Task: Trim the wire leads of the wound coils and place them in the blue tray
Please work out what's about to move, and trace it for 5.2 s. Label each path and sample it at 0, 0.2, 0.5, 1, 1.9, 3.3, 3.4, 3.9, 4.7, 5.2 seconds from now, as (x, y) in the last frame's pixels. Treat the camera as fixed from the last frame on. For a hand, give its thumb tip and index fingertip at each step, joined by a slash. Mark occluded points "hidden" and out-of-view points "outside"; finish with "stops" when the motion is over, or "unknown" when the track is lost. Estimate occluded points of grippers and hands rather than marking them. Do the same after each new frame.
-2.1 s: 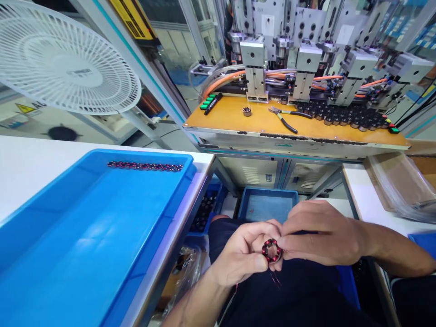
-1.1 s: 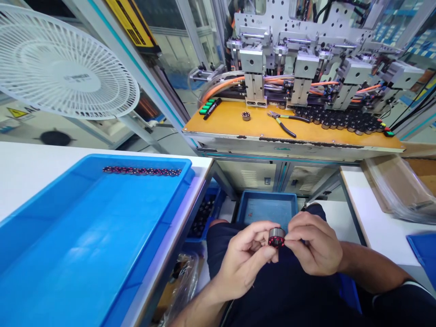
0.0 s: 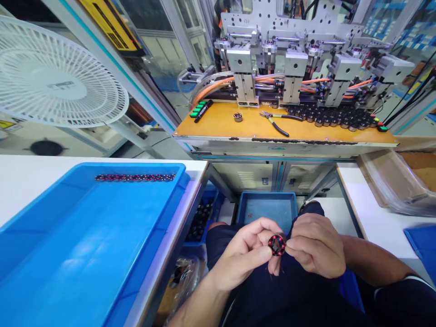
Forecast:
red-wound stator coil: (277, 244) (277, 237) (280, 243) (284, 232) (281, 233) (272, 230) (274, 228) (278, 229) (277, 232) (266, 227)
left hand: (270, 251)/(279, 241) (273, 249)/(274, 234) (268, 271)/(254, 258) (282, 246)/(284, 235) (273, 251)/(259, 236) (273, 247)/(266, 233) (273, 246)/(266, 228) (282, 240)/(282, 218) (276, 241)/(278, 229) (265, 235)/(268, 228)
right hand: (291, 248)/(288, 251) (290, 242)/(287, 248) (293, 237)/(290, 245) (299, 242)/(294, 245) (298, 228)/(297, 237) (276, 249)/(272, 244) (276, 247)/(267, 236) (285, 232)/(279, 227) (283, 223)/(284, 232) (283, 219)/(283, 228)

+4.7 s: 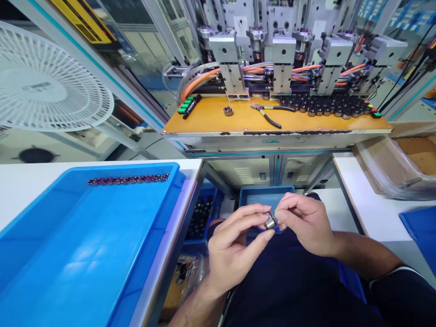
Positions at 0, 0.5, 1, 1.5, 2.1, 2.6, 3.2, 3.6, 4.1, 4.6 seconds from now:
red-wound stator coil: (270, 223) (259, 219) (230, 217) (213, 219) (223, 217) (228, 221) (227, 221) (227, 224) (230, 227) (228, 228)
green and black wire cutters: (268, 113) (268, 113) (268, 113) (262, 115) (273, 220) (271, 237) (267, 239) (269, 232) (281, 240) (269, 252)
left hand: (270, 231)/(269, 219) (258, 226)/(260, 219) (230, 225)/(230, 219) (212, 228)/(210, 220) (224, 227)/(222, 222) (228, 231)/(229, 226) (228, 231)/(229, 227) (228, 232)/(224, 231) (230, 234)/(222, 227) (232, 238)/(206, 237)
right hand: (275, 213)/(276, 222) (274, 209)/(276, 218) (257, 118)/(259, 106) (264, 129)/(267, 114) (286, 236)/(268, 210) (287, 263)/(262, 226) (283, 260)/(255, 230) (284, 259)/(260, 225) (298, 267)/(273, 230) (297, 285)/(262, 243)

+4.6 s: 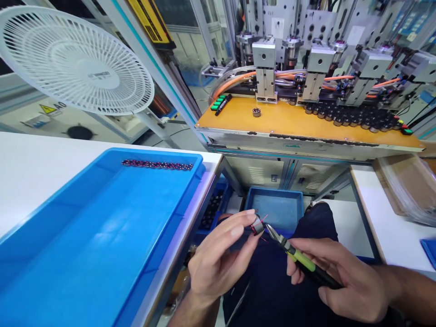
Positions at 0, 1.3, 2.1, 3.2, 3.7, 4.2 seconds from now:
red-wound stator coil: (257, 225) (260, 222) (236, 220) (193, 263) (167, 184) (184, 172)
green and black wire cutters: (296, 255) (294, 243) (291, 212) (286, 117) (288, 116) (289, 116)
left hand: (256, 235)/(243, 230) (254, 236)/(241, 230) (220, 230)/(230, 203) (192, 268)/(195, 251) (168, 174)/(169, 173) (193, 177)/(184, 166)
right hand: (321, 294)/(296, 246) (302, 280)/(280, 237) (308, 236)/(281, 208) (288, 124)/(289, 117) unknown

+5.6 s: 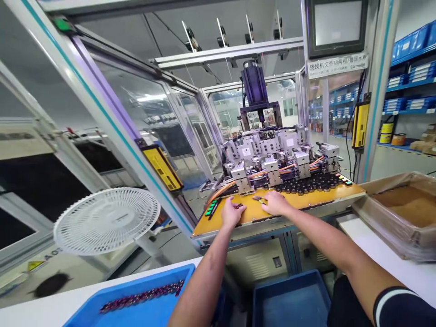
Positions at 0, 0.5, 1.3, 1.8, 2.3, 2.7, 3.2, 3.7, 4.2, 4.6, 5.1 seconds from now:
copper-wound stator coil: (238, 206) (241, 292) (263, 325) outside outside outside outside outside outside outside outside
left hand: (242, 200)/(238, 197) (244, 302)/(219, 276) outside/(244, 304) outside/(242, 304) outside/(264, 320) outside/(269, 323) outside outside outside outside outside
right hand: (259, 203)/(260, 196) (260, 259)/(253, 248) (267, 323)/(277, 317) (273, 325)/(279, 323) (279, 324)/outside (284, 323)/outside (288, 317)/(297, 318) (276, 312)/(285, 319) outside (285, 324)/outside outside

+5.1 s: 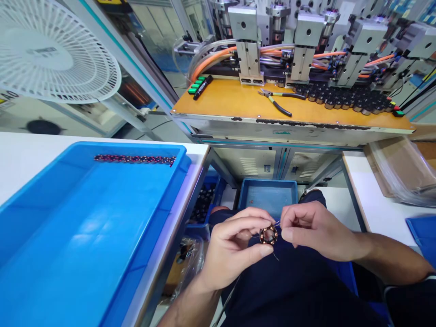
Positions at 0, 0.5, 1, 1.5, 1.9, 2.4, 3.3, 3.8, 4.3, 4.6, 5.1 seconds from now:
copper-wound stator coil: (268, 235) (274, 241) (271, 241) (268, 246) (265, 252) (265, 251) (268, 232) (268, 225) (275, 243) (275, 228) (282, 238)
left hand: (272, 251)/(272, 228) (278, 260)/(279, 236) (275, 266)/(276, 229) (276, 277)/(275, 238) (264, 282)/(273, 241) (262, 280)/(274, 243) (274, 268)/(272, 222) (263, 248)/(265, 227) (261, 250)/(279, 231) (272, 244)/(275, 226) (267, 234)/(285, 237)
right hand: (280, 239)/(292, 244) (282, 239)/(285, 243) (284, 244)/(286, 251) (284, 258)/(288, 264) (301, 251)/(282, 244) (288, 257)/(279, 250) (282, 229)/(279, 239) (285, 223)/(280, 234) (292, 246)/(287, 249) (294, 229)/(287, 237) (300, 243)/(292, 247)

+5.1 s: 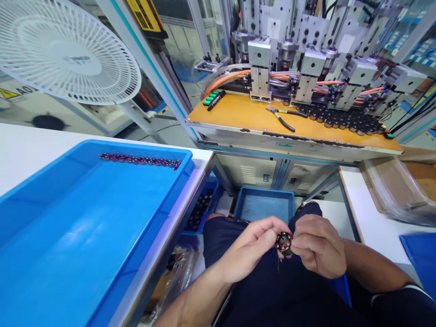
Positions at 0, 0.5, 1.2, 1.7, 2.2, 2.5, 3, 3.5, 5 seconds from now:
copper-wound stator coil: (284, 242) (284, 229) (279, 223) (282, 225) (272, 224) (271, 221) (272, 224) (284, 215) (274, 223)
left hand: (271, 237)/(285, 242) (278, 253)/(268, 234) (277, 251)/(267, 232) (279, 237)/(282, 228) (275, 236)/(264, 223) (273, 237)/(261, 231) (271, 240)/(260, 230) (269, 228)/(266, 210) (273, 232)/(281, 223)
right hand: (301, 245)/(293, 249) (305, 227)/(299, 232) (299, 218)/(293, 226) (296, 224)/(292, 232) (292, 218)/(288, 227) (284, 222)/(286, 234) (276, 238)/(270, 233) (290, 219)/(286, 215) (303, 221)/(291, 220)

